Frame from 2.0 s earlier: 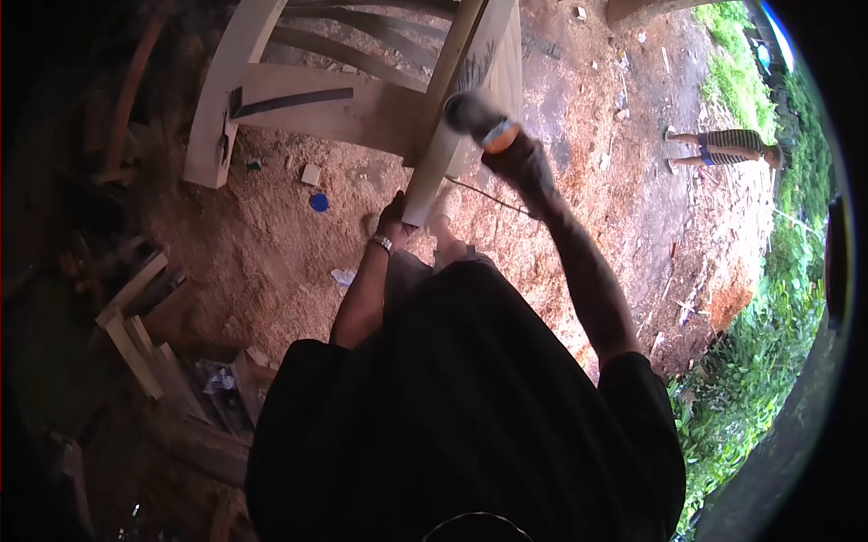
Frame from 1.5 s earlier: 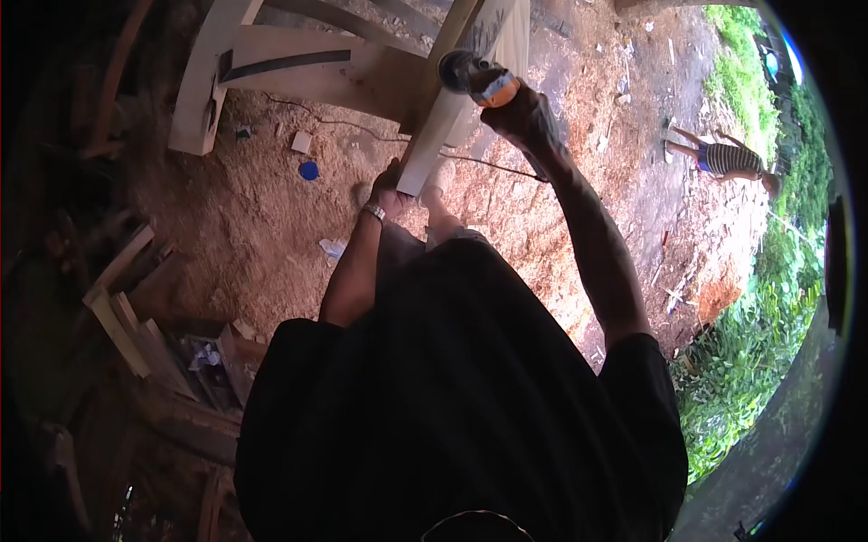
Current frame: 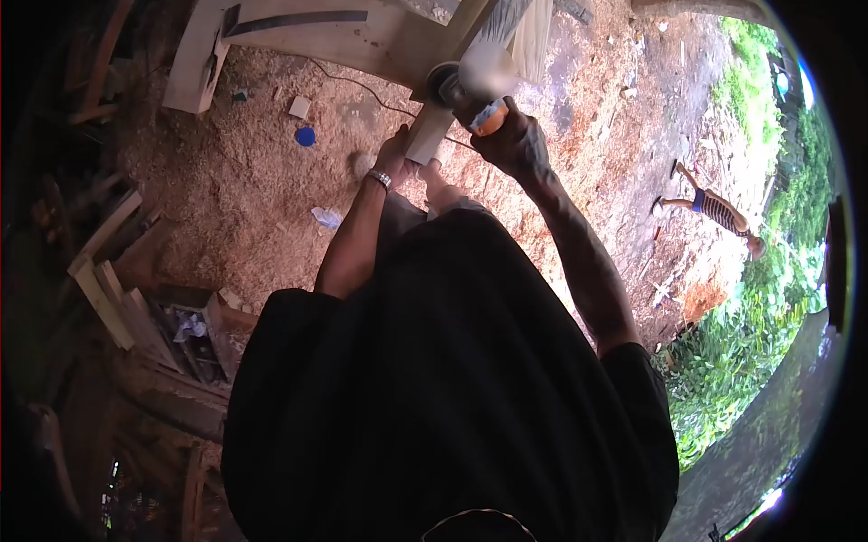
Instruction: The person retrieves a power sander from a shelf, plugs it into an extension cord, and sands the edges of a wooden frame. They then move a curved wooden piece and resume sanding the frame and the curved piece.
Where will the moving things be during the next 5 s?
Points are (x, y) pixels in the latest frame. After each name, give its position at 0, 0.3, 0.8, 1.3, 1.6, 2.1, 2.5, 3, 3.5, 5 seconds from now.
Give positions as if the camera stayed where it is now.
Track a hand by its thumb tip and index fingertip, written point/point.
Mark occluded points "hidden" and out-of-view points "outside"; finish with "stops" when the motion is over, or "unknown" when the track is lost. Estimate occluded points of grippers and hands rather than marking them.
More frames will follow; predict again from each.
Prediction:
orange and black power sander: (487, 118) (486, 126) (496, 115) (492, 127) (462, 151) (457, 173) (456, 169) (535, 83) (505, 110) (519, 103)
long curved wooden piece: (491, 34) (492, 31) (486, 41) (485, 45) (479, 61) (479, 60) (488, 53) (470, 74) (483, 48) (496, 23)
left hand: (404, 126)/(423, 130) (403, 125)/(422, 129) (403, 126)/(421, 129) (404, 125)/(421, 129) (408, 127)/(422, 128) (407, 128)/(422, 132) (419, 157)/(414, 149) (419, 142)/(422, 141) (411, 130)/(427, 134) (406, 129)/(423, 137)
right hand: (479, 128)/(497, 108) (478, 134)/(496, 115) (477, 131)/(496, 115) (475, 144)/(494, 124) (456, 159)/(473, 138) (449, 182)/(465, 162) (451, 177)/(466, 156) (509, 97)/(527, 86) (491, 124)/(509, 106) (502, 115)/(518, 98)

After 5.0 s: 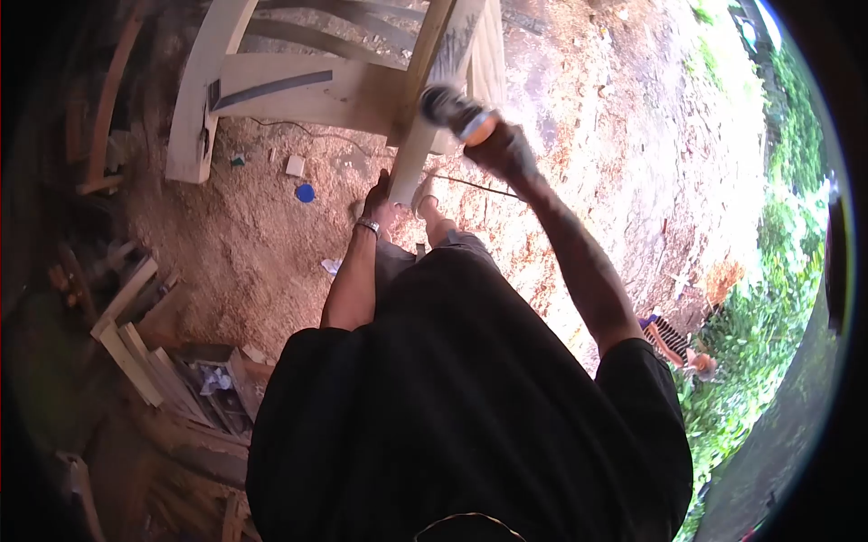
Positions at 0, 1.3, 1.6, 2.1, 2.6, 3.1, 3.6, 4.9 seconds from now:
orange and black power sander: (479, 129) (188, 164) (132, 178) (119, 236) (124, 252) (115, 206) (88, 213) (119, 47)
long curved wooden piece: (449, 57) outside outside outside outside outside outside outside
left hand: (388, 174)/(405, 179) (202, 246)/(224, 215) (153, 209)/(157, 203) (131, 242)/(124, 237) (143, 239)/(141, 240) (123, 212)/(124, 212) (105, 173)/(105, 173) (130, 49)/(128, 56)
right hand: (465, 144)/(477, 125) (177, 172)/(184, 170) (138, 182)/(146, 170) (393, 158)/(435, 166) (367, 164)/(396, 165) (168, 84)/(191, 88) (177, 69)/(198, 70) outside

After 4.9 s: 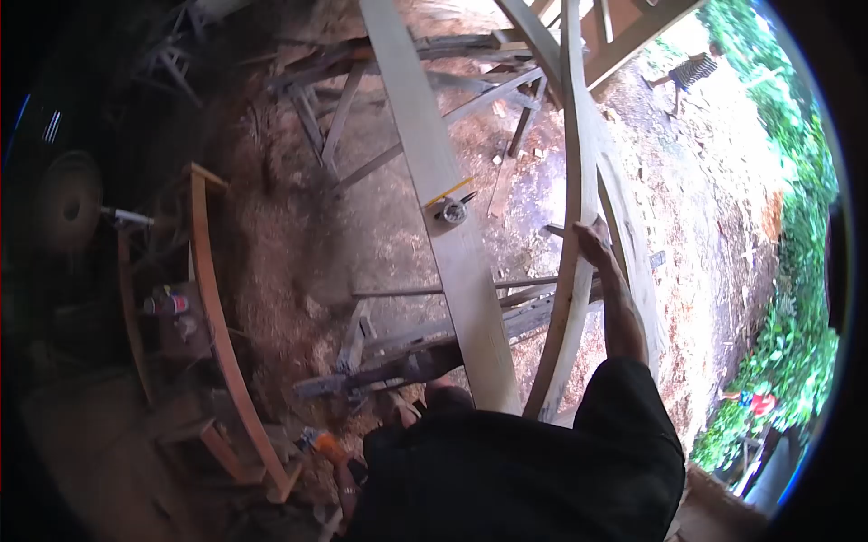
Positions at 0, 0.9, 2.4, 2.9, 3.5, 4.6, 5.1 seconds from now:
orange and black power sander: (327, 444) (338, 448) (350, 474) (342, 468) (301, 467) (471, 541) outside
long curved wooden piece: (579, 210) (512, 219) (464, 196) (469, 204) (511, 395) stops
left hand: (354, 446)/(352, 449) (353, 440)/(353, 443) (373, 473)/(379, 476) (362, 471)/(370, 474) (314, 481)/(311, 483) (373, 535)/(374, 525) (309, 455)/(311, 449)
right hand: (566, 231)/(571, 217) (545, 257)/(522, 241) (458, 229)/(468, 200) (495, 229)/(491, 226) (552, 433)/(565, 426) outside/(466, 534) outside/(447, 540)

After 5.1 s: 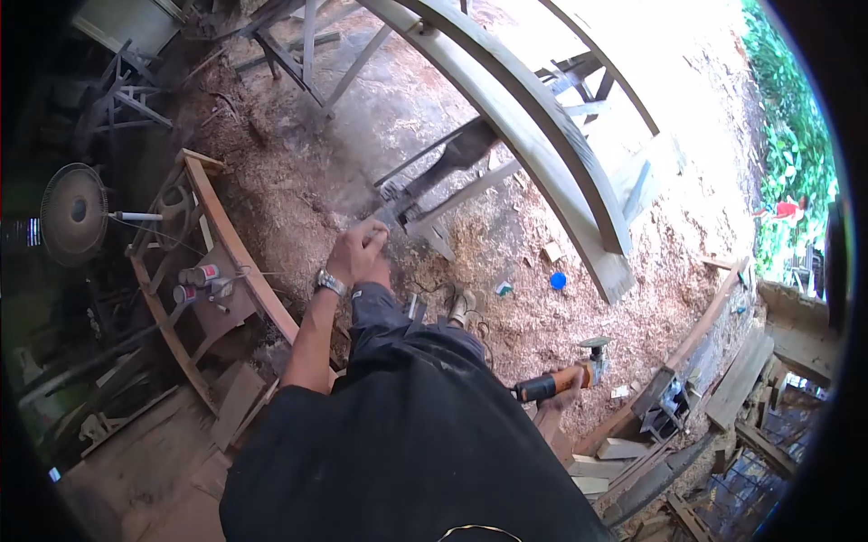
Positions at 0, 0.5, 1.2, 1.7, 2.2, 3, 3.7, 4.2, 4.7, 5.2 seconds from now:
orange and black power sander: (564, 379) (432, 280) (316, 89) outside outside outside outside outside outside outside
long curved wooden piece: (542, 102) (542, 102) (542, 102) (542, 102) (542, 102) outside outside outside outside outside
left hand: (381, 234)/(382, 232) (263, 153)/(267, 150) (236, 104)/(267, 91) (263, 16)/outside outside outside outside outside outside outside
right hand: (595, 360)/(578, 354) (471, 239)/(455, 235) (331, 64)/(331, 74) outside outside outside outside outside outside outside

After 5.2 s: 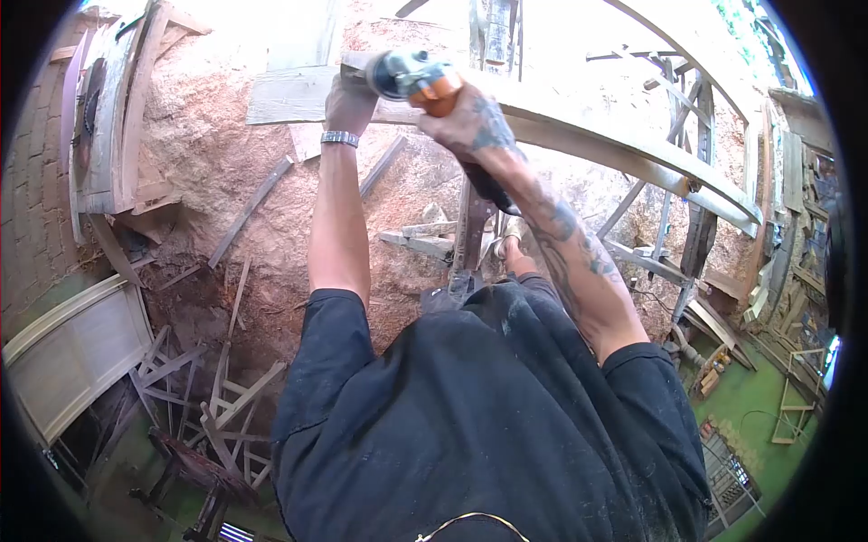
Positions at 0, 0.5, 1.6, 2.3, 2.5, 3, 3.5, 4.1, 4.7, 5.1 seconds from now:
orange and black power sander: (441, 102) (439, 98) (528, 120) (561, 131) (525, 119) (523, 118) (546, 123) (525, 116) (581, 145) (515, 109)
long curved wooden piece: (563, 117) (557, 114) (577, 114) (569, 117) (576, 117) (575, 117) (581, 119) (574, 114) (579, 120) (570, 108)
left hand: (369, 76)/(370, 69) (359, 68)/(372, 61) (343, 74)/(355, 60) stops
right hand: (435, 115)/(444, 93) (427, 110)/(439, 88) (506, 125)/(514, 119) (539, 121)/(547, 109) (516, 120)/(526, 109) (520, 125)/(533, 115) (531, 127)/(540, 118) (512, 122)/(519, 114) (565, 145)/(579, 137) (503, 120)/(514, 109)

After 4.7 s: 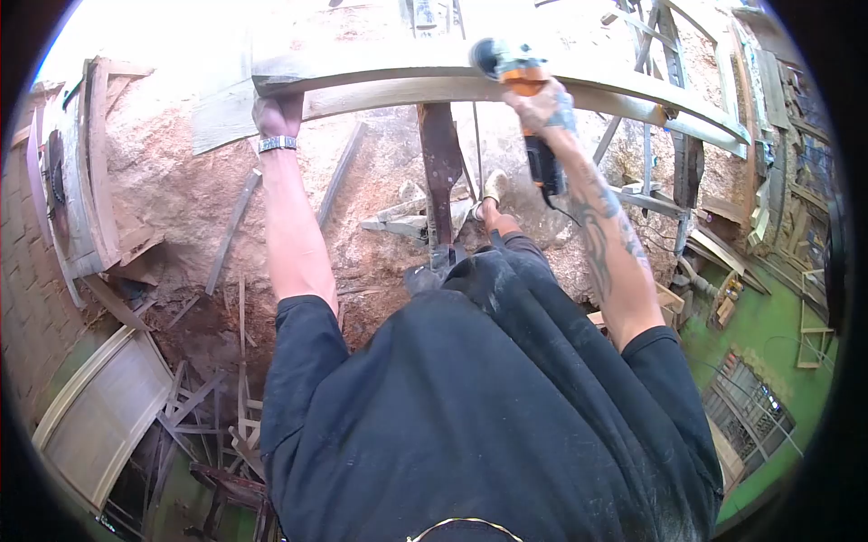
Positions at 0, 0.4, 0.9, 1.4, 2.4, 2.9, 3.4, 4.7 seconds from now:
orange and black power sander: (526, 89) (438, 69) (498, 79) (435, 61) (509, 81) (510, 85) (452, 87) (492, 69)
long curved wooden piece: (522, 64) (508, 54) (526, 63) (508, 59) (511, 64) (518, 64) (516, 62) (532, 65)
right hand: (506, 94)/(523, 82) (426, 84)/(440, 69) (477, 86)/(494, 84) (418, 75)/(435, 70) (483, 88)/(498, 80) (486, 90)/(503, 80) (436, 93)/(455, 75) (470, 77)/(486, 75)

